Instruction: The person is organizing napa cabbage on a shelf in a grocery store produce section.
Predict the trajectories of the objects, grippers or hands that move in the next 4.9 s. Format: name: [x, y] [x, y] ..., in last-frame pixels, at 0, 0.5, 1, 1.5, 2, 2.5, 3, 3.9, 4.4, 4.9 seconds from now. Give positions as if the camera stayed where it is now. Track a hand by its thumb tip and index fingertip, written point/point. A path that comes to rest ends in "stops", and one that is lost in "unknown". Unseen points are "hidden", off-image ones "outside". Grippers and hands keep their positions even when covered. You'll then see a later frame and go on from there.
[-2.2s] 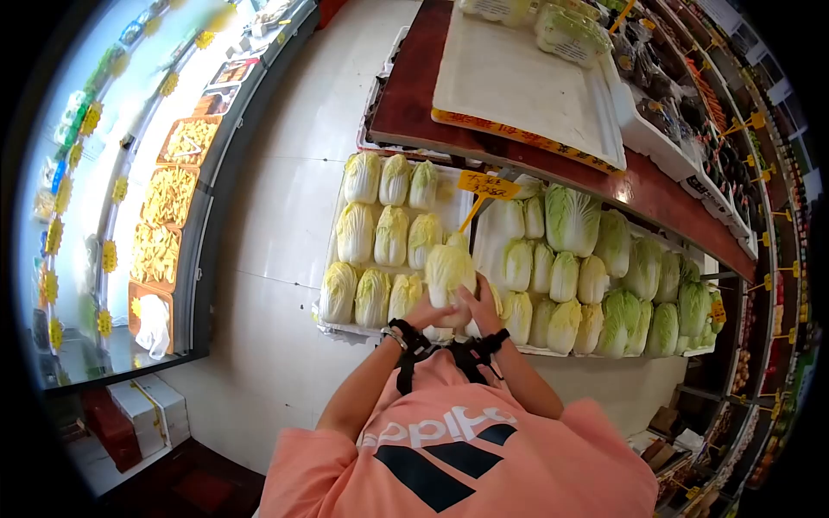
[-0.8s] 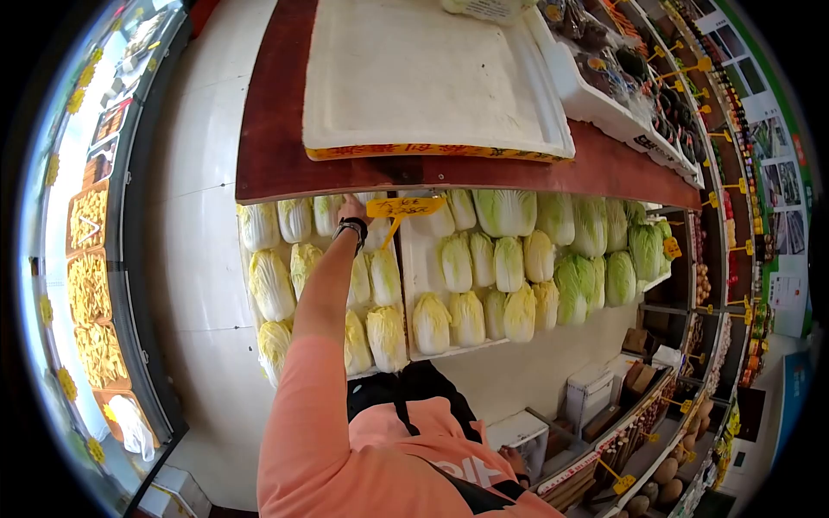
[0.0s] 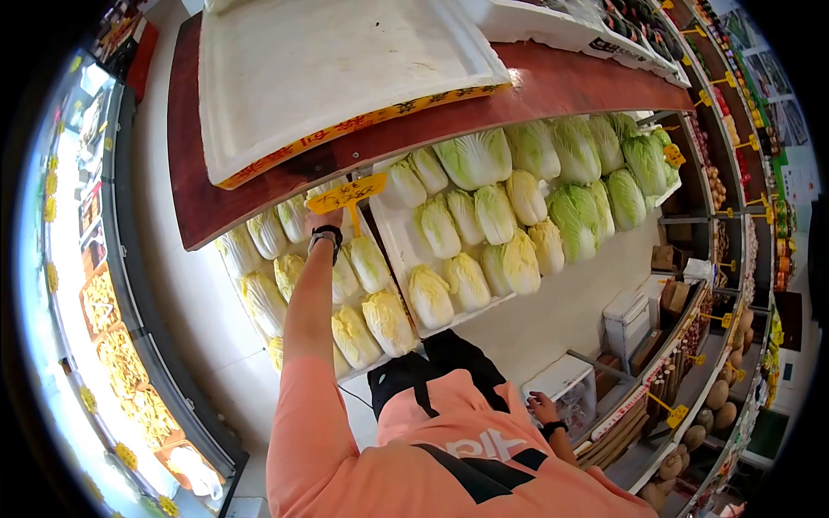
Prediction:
yellow napa cabbage: [519, 262] [519, 262] [519, 255] [472, 248] [387, 195] [390, 193] [391, 205] stops
light green napa cabbage: [495, 214] [495, 214] [495, 214] [495, 214] [495, 214] [495, 214] [490, 206] [408, 242] [406, 260] [390, 324]
left hand: [339, 202]/[322, 201] [312, 284]/[306, 281] [364, 349]/[345, 346] [367, 348]/[349, 344] [368, 351]/[349, 344] [367, 353]/[349, 344] [366, 353]/[349, 344] [373, 352]/[348, 344] [402, 327]/[358, 313] [416, 335]/[388, 325]
right hand: [529, 399]/[529, 393] [532, 307]/[552, 288] [512, 272]/[538, 254] [469, 267]/[487, 237] [378, 211]/[402, 186] [383, 217]/[407, 181] [478, 216]/[500, 193] [400, 254]/[413, 224] [401, 277]/[409, 238] [402, 285]/[403, 245]

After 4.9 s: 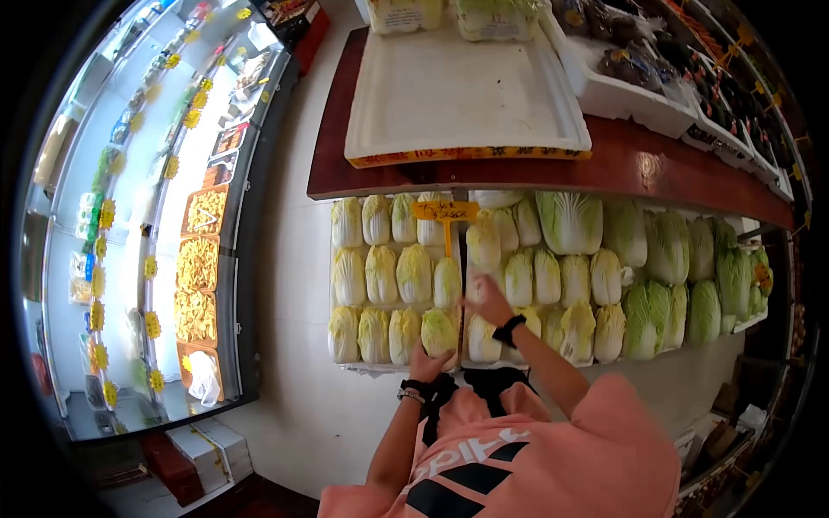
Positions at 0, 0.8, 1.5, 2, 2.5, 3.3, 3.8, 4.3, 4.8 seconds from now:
yellow napa cabbage: [483, 242] [481, 236] [485, 272] stops
light green napa cabbage: [438, 333] [421, 367] [431, 358] [438, 346] [465, 318] [482, 213] [481, 229] stops
left hand: [453, 350]/[436, 332] [435, 381]/[417, 367] [445, 373]/[427, 358] [453, 363]/[433, 349] [475, 341]/[459, 324] [422, 366]/[416, 359] [426, 371]/[422, 364] [409, 368]/[406, 363] [349, 359]/[322, 347]
right hand: [461, 304]/[478, 273] [474, 251]/[495, 223] [476, 284]/[499, 253] [476, 287]/[499, 252] [455, 334]/[471, 302] [469, 218]/[494, 202] [470, 222]/[494, 208] [491, 243]/[508, 224] [429, 359]/[446, 333]

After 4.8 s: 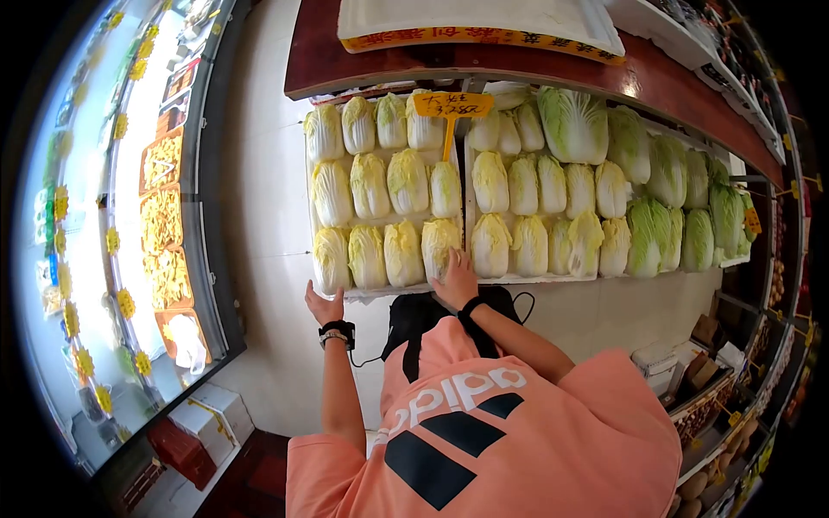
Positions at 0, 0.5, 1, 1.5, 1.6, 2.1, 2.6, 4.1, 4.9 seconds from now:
loose yellow cabbage leaf: [584, 242] [584, 242] [584, 242] [584, 242] [584, 242] [584, 242] [583, 243] [514, 252] [430, 290]
left hand: [342, 289]/[310, 280] [345, 274]/[310, 266] [347, 273]/[313, 264] [347, 272]/[314, 266] [347, 272]/[314, 266] [344, 277]/[310, 273] [368, 290]/[336, 284] [513, 266]/[513, 271] [425, 296]/[447, 275]
right hand: [435, 277]/[452, 247] [464, 299]/[473, 288] [514, 337]/[518, 327] [498, 340]/[501, 332] [497, 338]/[500, 330] [539, 309]/[544, 307] [576, 270]/[578, 274] [602, 267]/[610, 254] [603, 250]/[630, 243]

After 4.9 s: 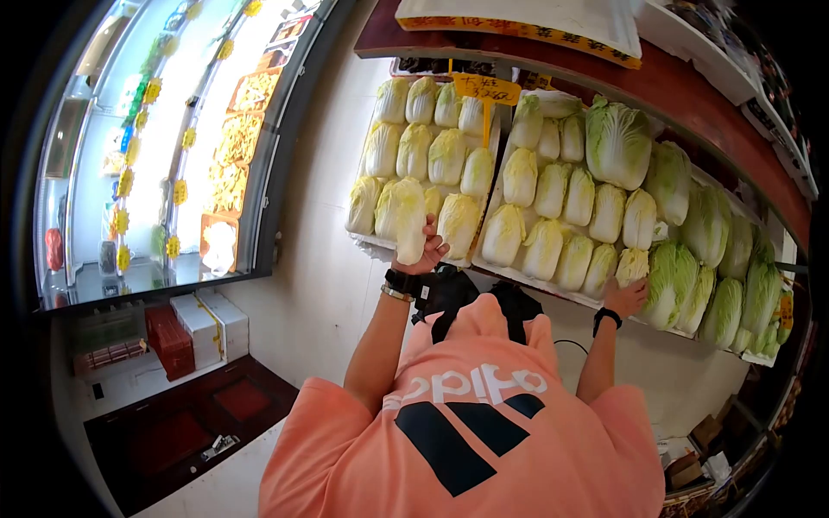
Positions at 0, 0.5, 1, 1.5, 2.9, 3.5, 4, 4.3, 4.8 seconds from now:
loose yellow cabbage leaf: [409, 219] [407, 222] [415, 227] [425, 229] [404, 233] [409, 232] [400, 236] [384, 238] [304, 268]
cream-yellow napa cabbage: [631, 271] [631, 269] [632, 281] [615, 275] [546, 161] stops
cream-white napa cabbage: [639, 219] [639, 219] [639, 219] [639, 219] [641, 215] [641, 222] [585, 176] [580, 173] [579, 179]
left hand: [406, 226]/[430, 214] [418, 232]/[417, 230] [415, 238]/[417, 235] [418, 238]/[428, 238] [411, 244]/[410, 243] [414, 244]/[412, 244] [407, 249]/[407, 247] [391, 248]/[394, 248] [315, 275]/[320, 274]
right hand: [615, 278]/[646, 279] [616, 279]/[647, 284] [623, 289]/[647, 294] [631, 289]/[622, 274] [635, 223]/[660, 222] [628, 234]/[659, 231] [575, 183]/[607, 182] [576, 178]/[602, 173] [377, 260]/[379, 249]

